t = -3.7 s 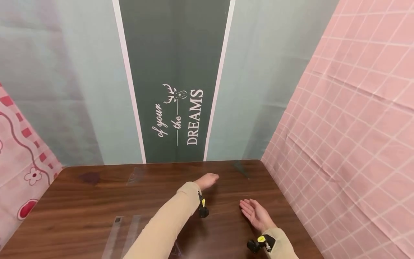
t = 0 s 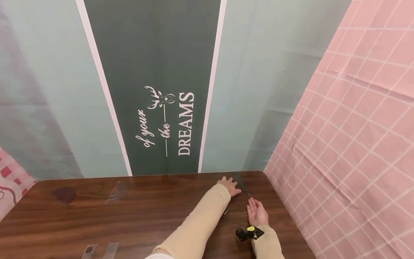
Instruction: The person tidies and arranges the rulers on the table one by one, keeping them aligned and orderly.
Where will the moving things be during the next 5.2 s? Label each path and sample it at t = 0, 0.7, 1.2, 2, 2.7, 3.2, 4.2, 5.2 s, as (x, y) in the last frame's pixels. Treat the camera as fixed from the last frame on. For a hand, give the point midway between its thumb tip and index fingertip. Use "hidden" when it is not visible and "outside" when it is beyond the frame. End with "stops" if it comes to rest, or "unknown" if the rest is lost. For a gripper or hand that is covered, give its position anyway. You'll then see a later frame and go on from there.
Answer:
dark green set square: (240, 182) (239, 183) (237, 187) (229, 186) (226, 193) (221, 193) (217, 203) (214, 206)
left hand: (244, 188) (240, 193) (238, 185) (221, 184) (232, 207) (220, 209) (206, 212) (212, 223)
right hand: (264, 203) (263, 201) (262, 203) (255, 202) (238, 208) (245, 200) (240, 200) (238, 204)

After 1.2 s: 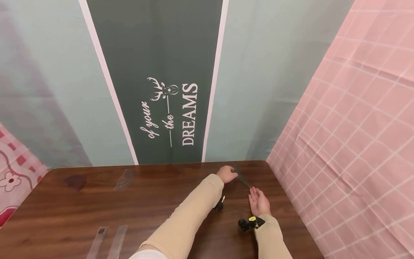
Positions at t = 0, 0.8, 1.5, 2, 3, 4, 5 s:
dark green set square: (241, 177) (232, 176) (229, 184) (225, 183) (221, 193) (218, 196) (217, 196)
left hand: (241, 175) (224, 174) (235, 196) (224, 198) (210, 201) (216, 211) (216, 212)
right hand: (264, 192) (258, 191) (241, 197) (248, 190) (243, 190) (241, 193) (241, 194)

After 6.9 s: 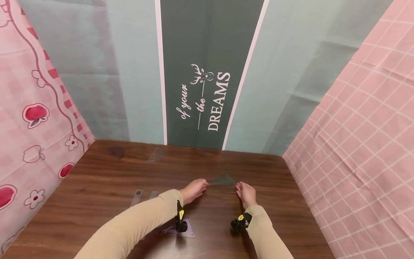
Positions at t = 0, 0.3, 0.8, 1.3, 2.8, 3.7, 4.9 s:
dark green set square: (224, 181) (221, 181) (216, 180) (213, 179) (200, 183) (195, 185) (188, 194)
left hand: (212, 187) (209, 185) (201, 182) (198, 181) (182, 183) (177, 189) (170, 197)
right hand: (246, 184) (243, 185) (238, 184) (235, 183) (223, 186) (217, 191) (211, 200)

